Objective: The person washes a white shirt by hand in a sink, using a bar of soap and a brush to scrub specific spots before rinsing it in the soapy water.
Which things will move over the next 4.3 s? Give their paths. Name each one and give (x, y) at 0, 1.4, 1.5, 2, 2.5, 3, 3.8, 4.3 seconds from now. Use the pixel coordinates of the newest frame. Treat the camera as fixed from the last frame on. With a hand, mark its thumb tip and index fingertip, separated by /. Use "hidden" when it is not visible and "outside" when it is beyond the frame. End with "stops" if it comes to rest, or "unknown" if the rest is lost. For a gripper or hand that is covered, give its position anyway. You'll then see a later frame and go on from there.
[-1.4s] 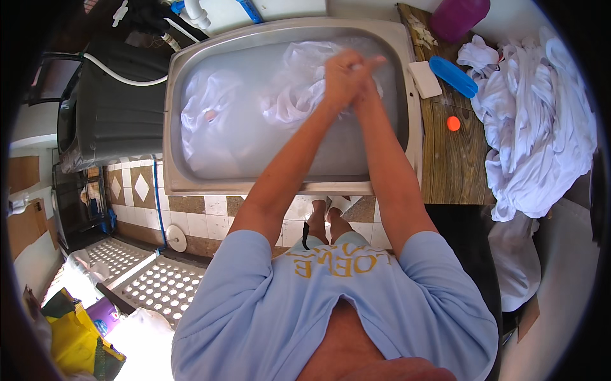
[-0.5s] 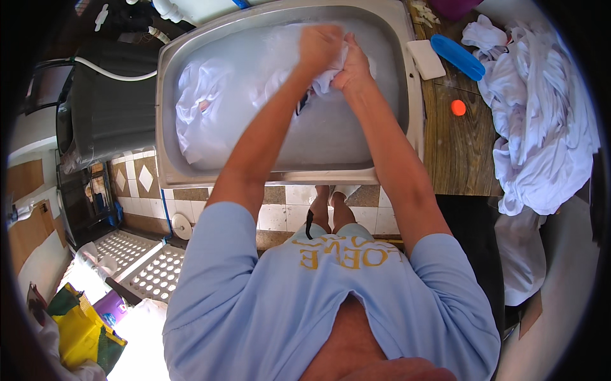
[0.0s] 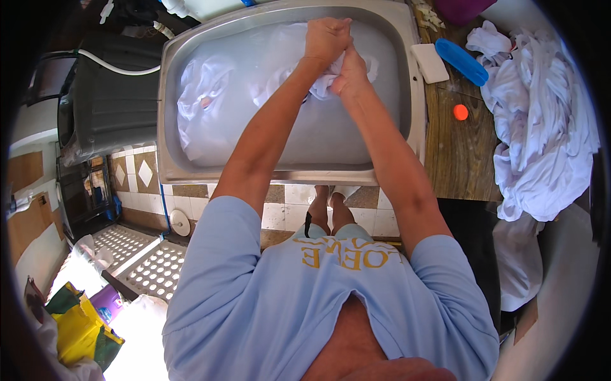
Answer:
white shirt with colorful logo: (321, 78) (316, 65) (321, 66) (324, 68) (296, 73) (315, 78) (306, 65) (308, 66)
left hand: (353, 29)/(340, 36) (300, 34)/(308, 37) (308, 38)/(310, 40) (315, 58)/(307, 54) (348, 37)/(344, 42) (335, 31)/(332, 36) (277, 30)/(287, 45) (301, 43)/(306, 36)
right hand: (349, 36)/(330, 41) (344, 41)/(348, 30) (343, 44)/(347, 38) (338, 45)/(343, 46) (349, 31)/(327, 35) (334, 30)/(325, 34) (340, 17)/(319, 27) (329, 33)/(325, 20)

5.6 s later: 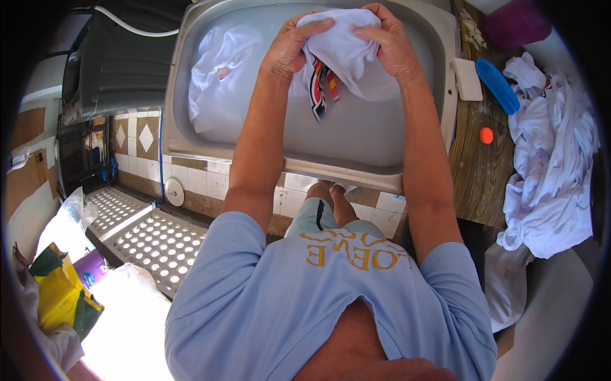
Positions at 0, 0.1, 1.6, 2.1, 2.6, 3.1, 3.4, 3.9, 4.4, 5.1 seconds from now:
white shirt with colorful logo: (338, 55) (340, 55) (344, 23) (331, 30) (342, 30) (341, 38) (346, 39) (352, 37) (353, 36) (353, 59)
left hand: (331, 22)/(334, 18) (332, 23)/(334, 18) (378, 54)/(380, 46) (348, 20)/(359, 29) (371, 40)/(367, 36) (374, 46)/(372, 37) (378, 50)/(377, 39) (374, 49)/(373, 41) (372, 46)/(365, 44) (356, 39)/(354, 40)
right hand: (356, 30)/(360, 18) (358, 30)/(360, 18) (373, 22)/(382, 16) (369, 24)/(383, 22) (388, 53)/(402, 53) (382, 47)/(390, 43) (381, 43)/(387, 43) (384, 44)/(385, 42) (385, 40)/(387, 37) (379, 40)/(377, 32)

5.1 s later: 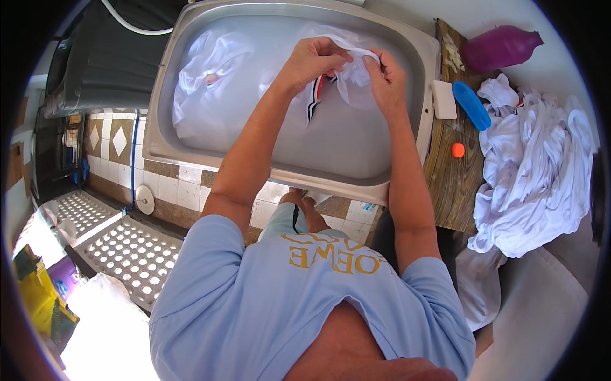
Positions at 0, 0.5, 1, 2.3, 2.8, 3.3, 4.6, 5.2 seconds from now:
white shirt with colorful logo: (339, 76) (341, 72) (341, 73) (343, 80) (344, 78) (313, 83) (319, 78) (351, 92)
white bar of soap: (444, 99) (444, 99) (444, 99) (442, 96) (437, 94) (436, 72) (368, 65) (450, 108)
left hand: (345, 57)/(343, 58) (340, 53)/(344, 54) (340, 53)/(344, 46) (346, 59)/(355, 56) (354, 55)/(358, 55) (372, 95)/(373, 92) (362, 76)/(368, 77) (366, 61)/(372, 63)
right hand: (366, 59)/(364, 51) (371, 53)/(361, 49) (373, 53)/(363, 48) (445, 95)/(457, 87) (430, 93)/(442, 80) (423, 72)/(432, 60) (358, 58)/(362, 57) (391, 55)/(377, 56)

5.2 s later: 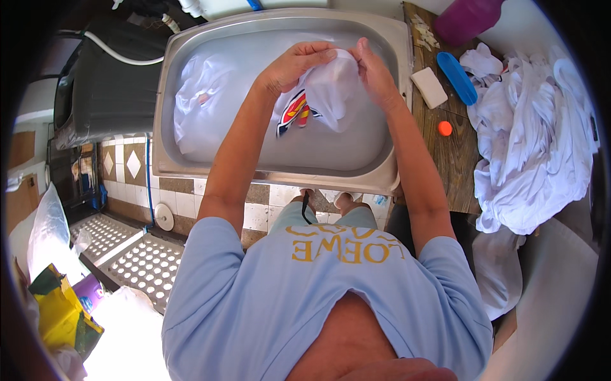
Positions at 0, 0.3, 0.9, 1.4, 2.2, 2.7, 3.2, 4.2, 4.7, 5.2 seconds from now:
white shirt with colorful logo: (325, 90) (321, 81) (323, 82) (314, 92) (323, 85) (322, 79) (313, 88) (317, 88) (318, 79) (302, 87)
left hand: (332, 59)/(341, 59) (316, 47)/(320, 53) (321, 55)/(322, 56) (339, 48)/(342, 44) (328, 56)/(314, 57) (324, 54)/(325, 54) (346, 48)/(338, 52) (326, 68)/(312, 69) (344, 48)/(340, 55) (346, 45)/(337, 51)
right hand: (354, 48)/(343, 52) (348, 53)/(342, 60) (352, 52)/(337, 53) (350, 51)/(330, 51) (351, 57)/(352, 56) (357, 50)/(341, 50) (350, 49)/(329, 49) (338, 63)/(346, 60) (351, 43)/(332, 48) (355, 48)/(337, 48)

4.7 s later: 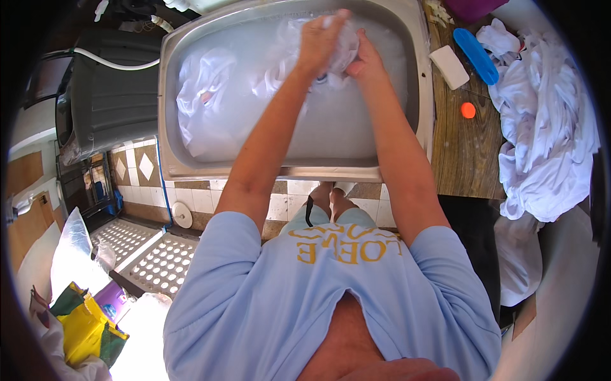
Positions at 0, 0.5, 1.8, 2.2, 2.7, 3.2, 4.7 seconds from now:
white shirt with colorful logo: (329, 63) (313, 72) (321, 61) (305, 73) (322, 61) (312, 58) (304, 71)
left hand: (356, 28)/(351, 36) (356, 24)/(347, 32) (318, 38)/(320, 36) (361, 35)/(354, 45) (305, 19)/(310, 36) (290, 27)/(299, 33) (362, 31)/(350, 40)
right hand: (362, 23)/(341, 28) (366, 28)/(347, 28) (363, 21)/(348, 22) (356, 26)/(347, 34) (351, 16)/(336, 24) (349, 21)/(344, 23) (360, 27)/(335, 31)

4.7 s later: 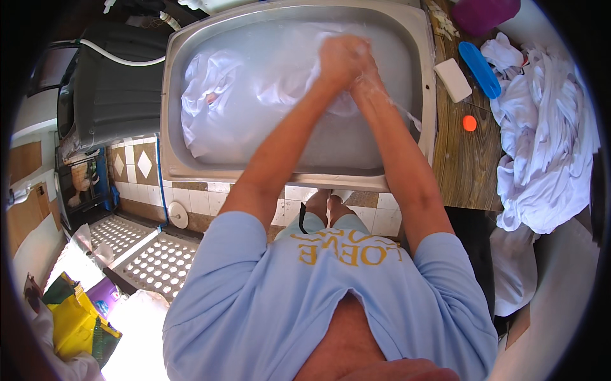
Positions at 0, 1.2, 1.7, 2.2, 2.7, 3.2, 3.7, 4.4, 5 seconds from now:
white shirt with colorful logo: (307, 78) (319, 62) (322, 63) (324, 67) (325, 67) (323, 65) (316, 61) (320, 60) (336, 68)
left hand: (366, 41)/(355, 49) (314, 37)/(315, 41) (319, 44)/(323, 40) (320, 48)/(327, 41) (320, 48)/(328, 40) (326, 44)/(323, 35) (327, 42)/(323, 39) (334, 49)/(331, 42) (338, 55)/(333, 44)
right hand: (364, 36)/(340, 39) (348, 20)/(338, 22) (350, 23)/(343, 23) (352, 24)/(340, 25) (352, 25)/(342, 24) (339, 34)/(340, 36) (324, 77)/(340, 78) (324, 74)/(335, 72) (347, 52)/(354, 51)

